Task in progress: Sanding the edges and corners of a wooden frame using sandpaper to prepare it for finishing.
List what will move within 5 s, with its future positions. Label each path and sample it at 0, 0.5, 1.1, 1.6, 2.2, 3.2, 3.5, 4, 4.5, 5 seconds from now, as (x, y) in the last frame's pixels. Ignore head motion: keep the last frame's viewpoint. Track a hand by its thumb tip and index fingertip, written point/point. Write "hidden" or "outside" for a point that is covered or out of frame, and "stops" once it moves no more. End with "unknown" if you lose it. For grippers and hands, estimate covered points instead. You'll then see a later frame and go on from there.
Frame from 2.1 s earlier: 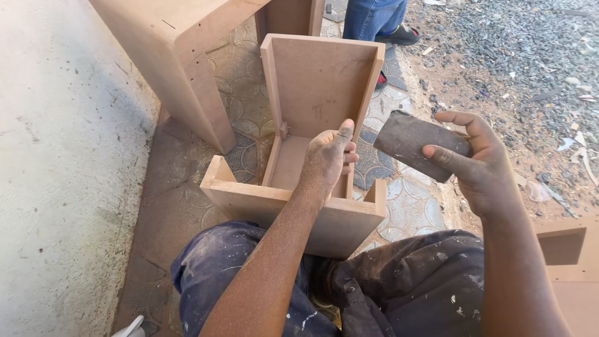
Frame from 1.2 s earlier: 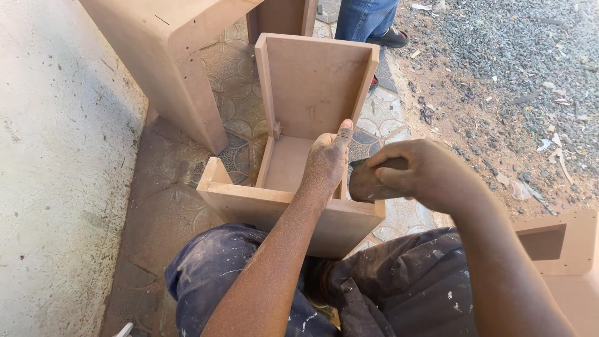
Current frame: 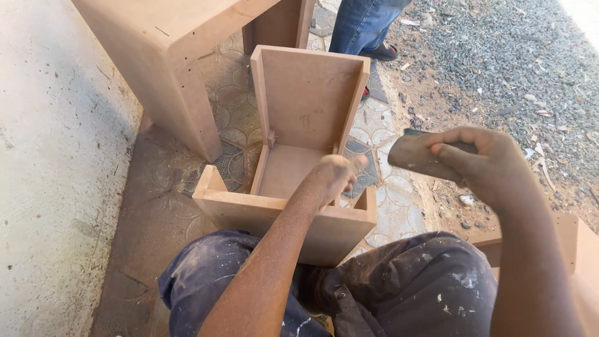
folded sheet of sandpaper: (426, 156) (400, 175) (382, 181) (374, 180) (364, 190) (424, 210) (420, 189) (388, 206) (386, 212) (390, 216)
left hand: (359, 160)/(355, 181) (351, 175)/(354, 178) (343, 134)/(344, 172) (346, 134)/(342, 163) (350, 138)/(338, 159) (386, 194)/(360, 199) (361, 190)/(364, 191) (370, 203)/(370, 195) (372, 196)/(374, 192) (378, 217)/(373, 200)
right hand: (437, 151)/(435, 151) (405, 182)/(424, 167) (391, 175)/(386, 161) (383, 179)/(382, 171) (369, 187)/(374, 182) (439, 206)/(441, 199) (442, 194)/(435, 188) (373, 232)/(384, 209) (404, 207)/(391, 204) (406, 202)/(389, 194)

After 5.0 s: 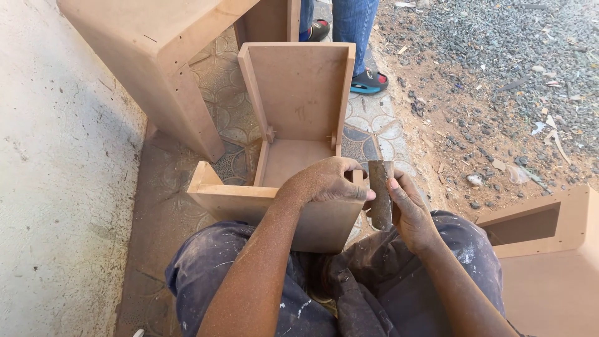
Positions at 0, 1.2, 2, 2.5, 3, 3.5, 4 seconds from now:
folded sheet of sandpaper: (380, 194) (387, 196) (396, 196) (397, 179) (382, 176) (385, 180) (381, 184)
left hand: (366, 195)/(363, 180) (353, 156)/(353, 160) (358, 162)/(357, 172) (359, 152)/(360, 171) (355, 142)/(359, 171) (357, 141)/(357, 170) (355, 140)/(353, 170)
right hand: (393, 179)/(378, 173) (399, 179)/(384, 171) (382, 191)/(385, 196) (367, 180)/(391, 171) (355, 184)/(377, 166) (355, 188)/(379, 173) (354, 190)/(374, 175)

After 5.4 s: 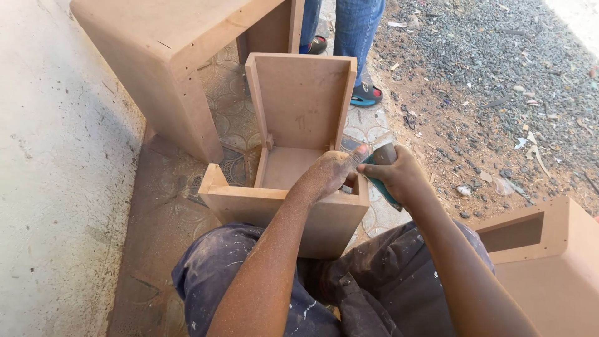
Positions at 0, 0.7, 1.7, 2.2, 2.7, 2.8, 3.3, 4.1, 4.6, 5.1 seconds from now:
folded sheet of sandpaper: (383, 168) (380, 189) (381, 187) (381, 180) (382, 179) (381, 180) (379, 178) (388, 223) (376, 222) (388, 226)
left hand: (362, 144)/(356, 178) (341, 141)/(305, 125) (340, 145)/(322, 141) (352, 143)/(353, 172) (354, 144)/(352, 173) (352, 143)/(353, 170) (355, 144)/(354, 167) (361, 155)/(357, 173) (360, 160)/(358, 176) (360, 155)/(360, 172)
right hand: (358, 169)/(380, 160) (350, 192)/(373, 185) (358, 186)/(377, 182) (355, 177)/(373, 175) (360, 174)/(375, 172) (360, 178)/(378, 173) (356, 172)/(375, 167) (366, 220)/(378, 220) (355, 223)/(384, 213) (364, 224)/(386, 212)

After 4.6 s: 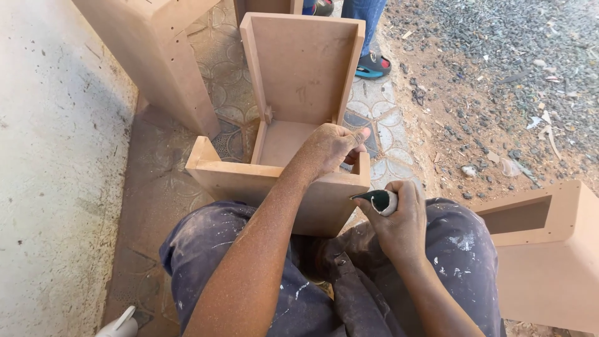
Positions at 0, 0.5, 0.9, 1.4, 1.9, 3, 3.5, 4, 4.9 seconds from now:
folded sheet of sandpaper: (379, 201) (391, 206) (391, 153) (392, 154) (386, 156) (391, 155) (390, 157) (398, 149) (368, 157)
left hand: (366, 134)/(363, 151) (366, 128)/(364, 147) (367, 125)/(366, 149) (367, 126)/(365, 146) (365, 131)/(365, 149) (369, 129)/(366, 148) (368, 128)/(365, 148) (367, 125)/(362, 144) (323, 80)/(319, 95)
right hand: (356, 201)/(388, 192) (365, 202)/(390, 191) (358, 150)/(388, 144) (361, 151)/(386, 144) (360, 152)/(375, 148) (363, 147)/(380, 147) (363, 149)/(379, 148) (369, 140)/(393, 135) (359, 164)/(366, 126)

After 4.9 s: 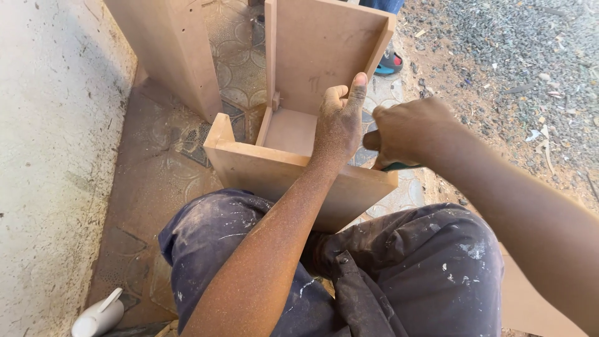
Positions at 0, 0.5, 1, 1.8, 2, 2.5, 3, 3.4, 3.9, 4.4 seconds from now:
folded sheet of sandpaper: (388, 159) (420, 127) (410, 150) (410, 151) (418, 160) (421, 159) (396, 168) (384, 169) (385, 169) (393, 162)
left hand: (360, 72)/(345, 88) (386, 100)/(379, 135) (396, 108)/(387, 134) (408, 127)/(384, 148) (404, 186)/(376, 176) (386, 140)/(379, 137) (384, 128)/(376, 135) (397, 143)/(388, 154) (406, 135)/(398, 147) (398, 166)/(397, 157)
right hand: (378, 165)/(388, 127) (398, 138)/(424, 114) (383, 151)/(398, 141) (388, 138)/(411, 140) (400, 142)/(414, 152) (413, 138)/(409, 148) (389, 142)/(382, 150) (374, 150)/(374, 163) (373, 153)/(373, 164) (386, 141)/(393, 144)

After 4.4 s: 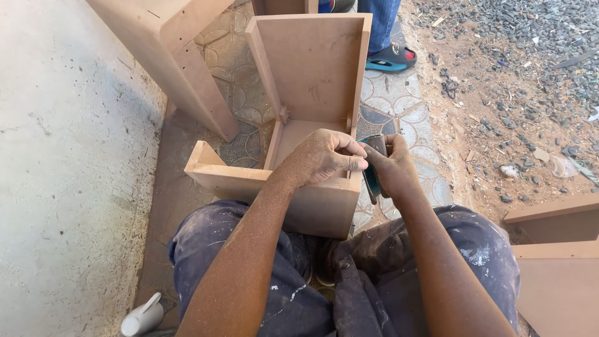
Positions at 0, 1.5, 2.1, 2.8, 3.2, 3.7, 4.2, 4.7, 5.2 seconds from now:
folded sheet of sandpaper: (373, 163) (364, 156) (365, 157) (361, 153) (371, 156) (373, 163) (369, 175) (377, 166) (376, 169)
left hand: (363, 168)/(364, 159) (356, 161)/(355, 150) (356, 161)/(353, 154) (355, 161)/(353, 153) (338, 156)/(354, 130) (338, 146)/(350, 138) (350, 132)/(348, 147) (361, 130)/(354, 156) (346, 121)/(332, 156)
right hand: (359, 144)/(375, 144) (383, 138)/(382, 140) (380, 141)/(380, 147) (359, 162)/(361, 127) (372, 154)/(361, 148) (369, 162)/(358, 156) (368, 180)/(356, 174) (373, 161)/(371, 136) (366, 171)/(353, 158)

